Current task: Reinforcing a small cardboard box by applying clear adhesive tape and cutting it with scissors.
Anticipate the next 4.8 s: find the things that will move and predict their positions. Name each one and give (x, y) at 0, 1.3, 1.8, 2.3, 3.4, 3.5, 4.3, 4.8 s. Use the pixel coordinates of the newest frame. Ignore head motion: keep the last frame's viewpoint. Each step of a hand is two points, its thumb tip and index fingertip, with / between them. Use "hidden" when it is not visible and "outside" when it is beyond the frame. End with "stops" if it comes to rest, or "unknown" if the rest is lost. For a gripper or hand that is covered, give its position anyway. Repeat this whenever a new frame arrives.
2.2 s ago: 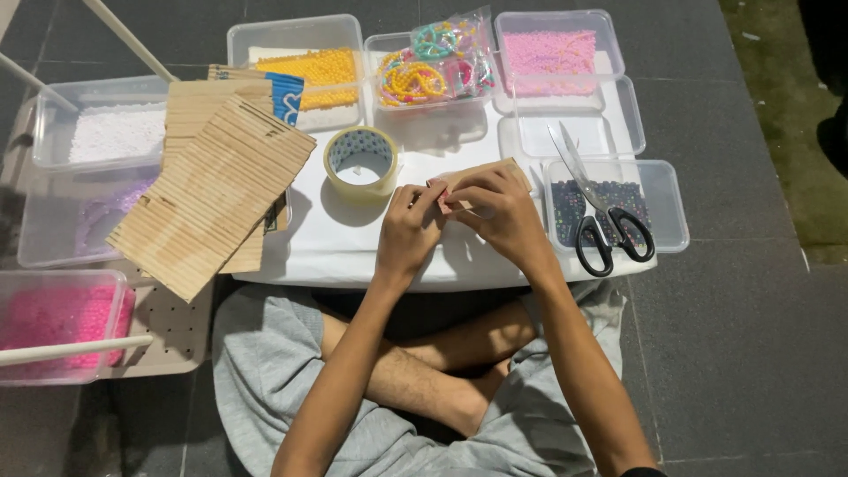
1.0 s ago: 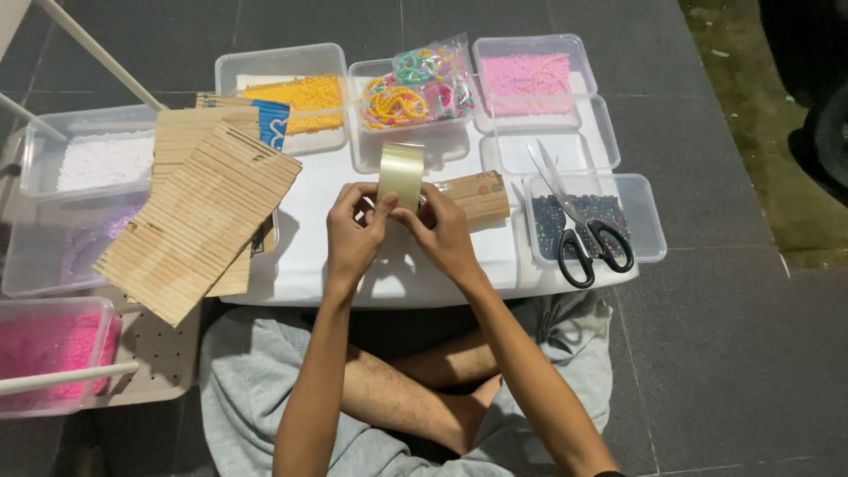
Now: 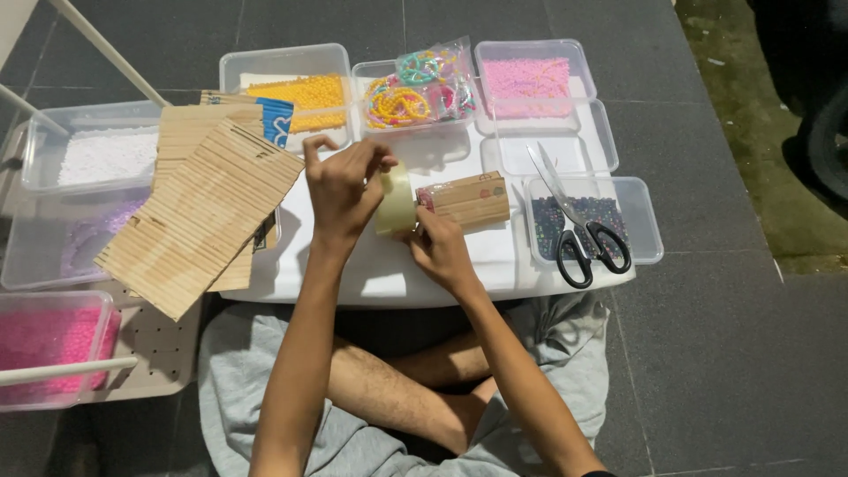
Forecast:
black-handled scissors: (578, 224) (578, 224) (578, 224) (578, 224) (578, 195) (579, 188) (477, 175) (477, 172)
left hand: (401, 155)/(389, 161) (399, 187)/(403, 173) (375, 136)/(380, 125) (402, 156)/(402, 151) (404, 159)/(402, 151) (403, 154)/(402, 142) (405, 155)/(401, 160) (411, 157)/(405, 161)
right hand: (397, 232)/(413, 232) (403, 235)/(406, 231) (395, 237)/(400, 225) (406, 234)/(410, 202) (581, 251)/(607, 178) (551, 276)/(580, 180) (508, 251)/(483, 166) (506, 234)/(479, 164)

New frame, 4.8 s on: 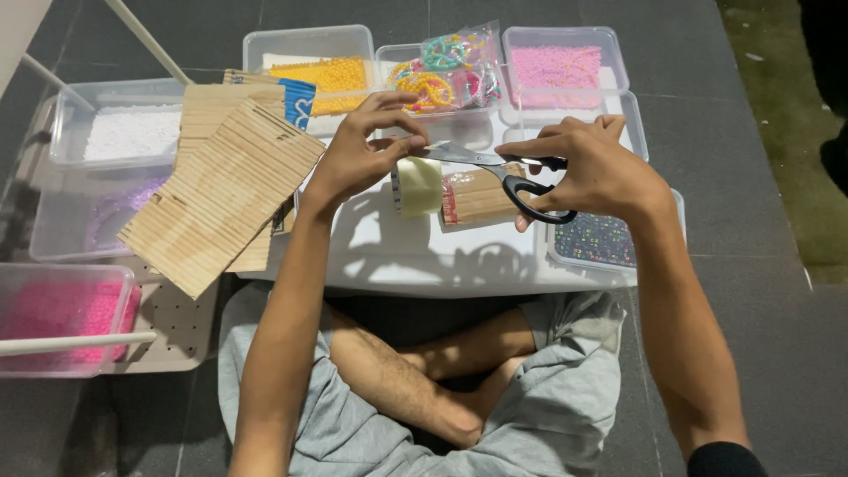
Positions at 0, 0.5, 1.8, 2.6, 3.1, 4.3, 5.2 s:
roll of clear tape: (417, 183) (414, 180) (348, 166) stops
black-handled scissors: (498, 163) (502, 140) (588, 206) (573, 191) stops
left hand: (430, 145)/(424, 149) (360, 171)/(361, 143) (392, 201)/(376, 150) (467, 235)/(461, 187) (461, 221)/(445, 204) (464, 213)/(428, 211) (456, 205)/(430, 215)
right hand: (525, 229)/(501, 155) (520, 181)/(516, 138) (581, 262)/(623, 247) (528, 257)/(524, 241) (453, 228)/(460, 219) (472, 189)/(478, 193) (446, 191)/(459, 192)

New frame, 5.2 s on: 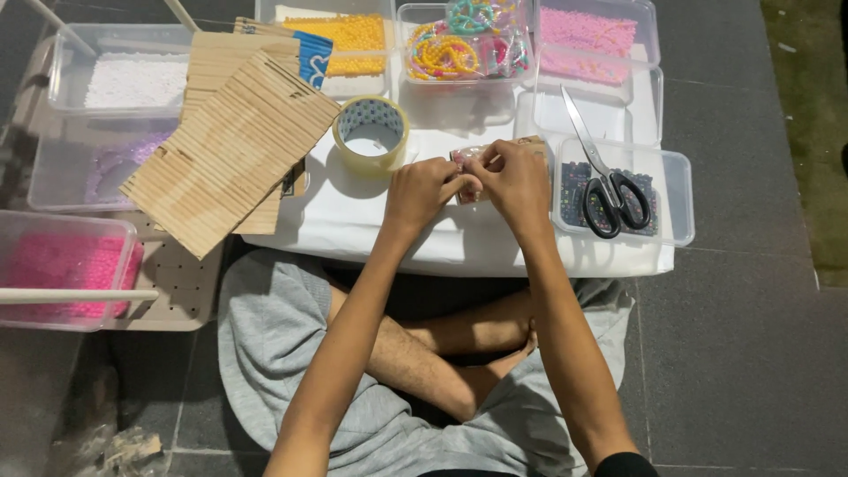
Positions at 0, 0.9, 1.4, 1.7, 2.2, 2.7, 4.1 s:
roll of clear tape: (370, 135) (370, 135) (370, 135) (370, 135) (377, 128) (425, 132) (422, 136)
left hand: (476, 181)/(448, 190) (471, 177)/(448, 191) (471, 183)/(452, 193) (469, 178)/(452, 189) (420, 164)/(405, 134) (401, 139)/(403, 129) (431, 141)/(396, 91)
right hand: (468, 165)/(481, 168) (480, 162)/(462, 148) (465, 160)/(459, 152) (466, 174)/(465, 149) (483, 141)/(475, 105) (415, 171)/(427, 145) (420, 177)/(427, 175)

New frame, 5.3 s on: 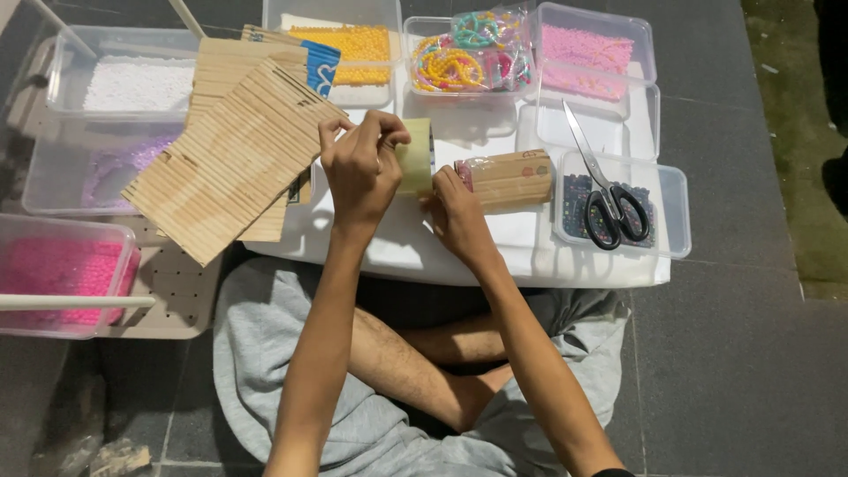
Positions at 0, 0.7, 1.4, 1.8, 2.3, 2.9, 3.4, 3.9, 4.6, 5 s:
roll of clear tape: (412, 158) (417, 144) (410, 181) (417, 165) (420, 170) (416, 163) (423, 163) (433, 158) (431, 163) (428, 165)
black-handled scissors: (603, 187) (603, 187) (603, 187) (603, 187) (603, 187) (603, 187) (603, 187) (603, 187) (601, 183) (605, 148)
left hand: (413, 127)/(401, 137) (411, 118)/(418, 100) (426, 142)/(430, 141) (428, 130)/(403, 124) (429, 134)/(446, 136) (435, 82)/(440, 74) (453, 112)/(440, 102) (456, 112)/(450, 98) (447, 111)/(450, 100) (448, 114)/(440, 108)
right hand: (414, 195)/(431, 197) (440, 178)/(438, 151) (433, 175)/(433, 155) (424, 189)/(441, 152) (418, 193)/(435, 206) (416, 198)/(435, 204) (442, 197)/(443, 181) (509, 197)/(510, 193) (596, 217)/(622, 188) (604, 188)/(650, 166)

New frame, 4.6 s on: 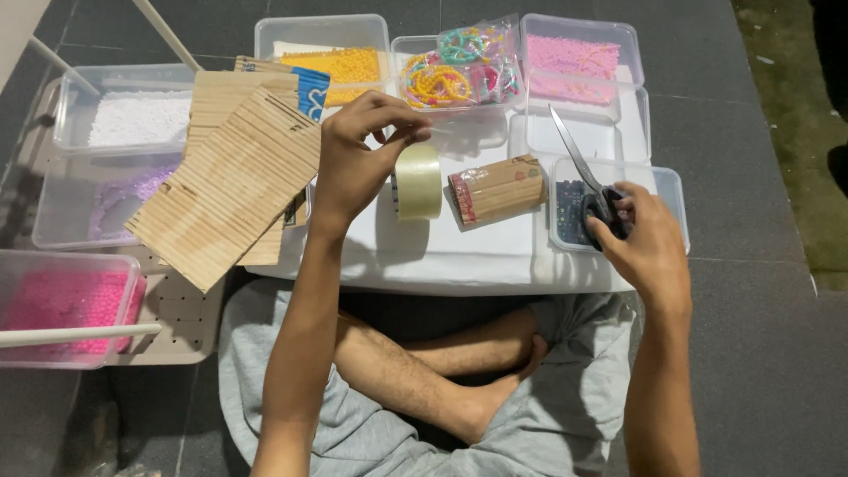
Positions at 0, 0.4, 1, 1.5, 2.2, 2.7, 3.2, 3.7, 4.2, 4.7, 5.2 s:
roll of clear tape: (417, 182) (415, 183) (417, 184) (417, 193) (413, 186) (409, 180) (371, 154) (359, 160) stops
black-handled scissors: (595, 189) (593, 155) (544, 183) (539, 162) (519, 156) (589, 111) (606, 197) (602, 204) (594, 207) stops
left hand: (431, 131)/(432, 120) (432, 134)/(424, 128) (439, 143)/(427, 134) (441, 155)/(432, 145) (429, 139)/(420, 129) (364, 194)/(353, 157) (438, 192)/(391, 123) (456, 213)/(426, 170) (470, 222)/(434, 218) (480, 241)/(446, 224) (462, 224)/(434, 212)
right hand: (591, 224)/(616, 193) (595, 195)/(638, 171) (568, 245)/(561, 165) (572, 208)/(540, 150) (549, 184)/(531, 142) (567, 155)/(596, 103) (594, 232)/(622, 201) (583, 240)/(621, 212) (488, 235)/(480, 237) (492, 259)/(490, 267) (480, 196)/(474, 204)

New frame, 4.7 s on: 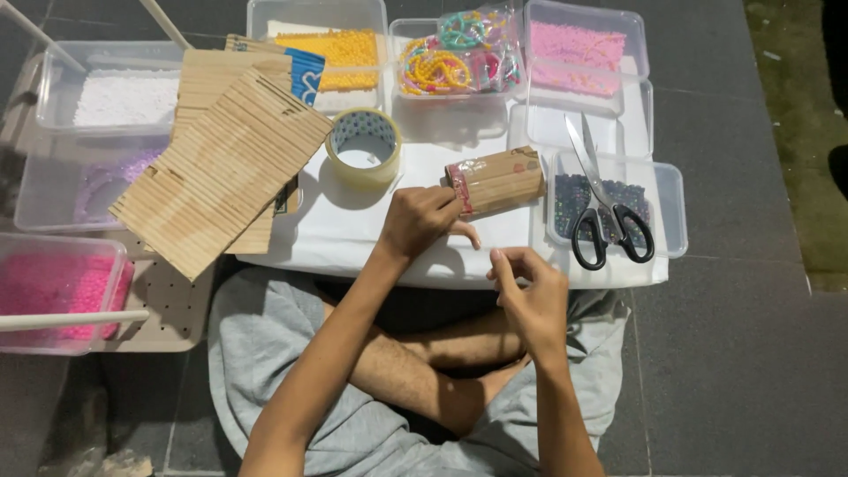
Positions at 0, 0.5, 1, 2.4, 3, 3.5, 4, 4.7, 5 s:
roll of clear tape: (364, 148) (364, 148) (364, 148) (364, 148) (370, 142) (428, 145) (421, 168) (426, 171) (427, 172)
left hand: (482, 235)/(449, 217) (465, 217)/(437, 204) (479, 165)/(441, 181) (486, 163)/(481, 159) (419, 163)/(418, 132) (430, 157)/(412, 147) (434, 173)/(428, 156) (438, 171)/(432, 165) (438, 174)/(417, 145)
right hand: (495, 253)/(492, 262) (484, 189)/(478, 197) (484, 185)/(481, 193) (487, 192)/(476, 226) (497, 196)/(482, 227) (417, 214)/(439, 168) (431, 223)/(425, 190) (438, 227)/(426, 191) (438, 226)/(425, 198)

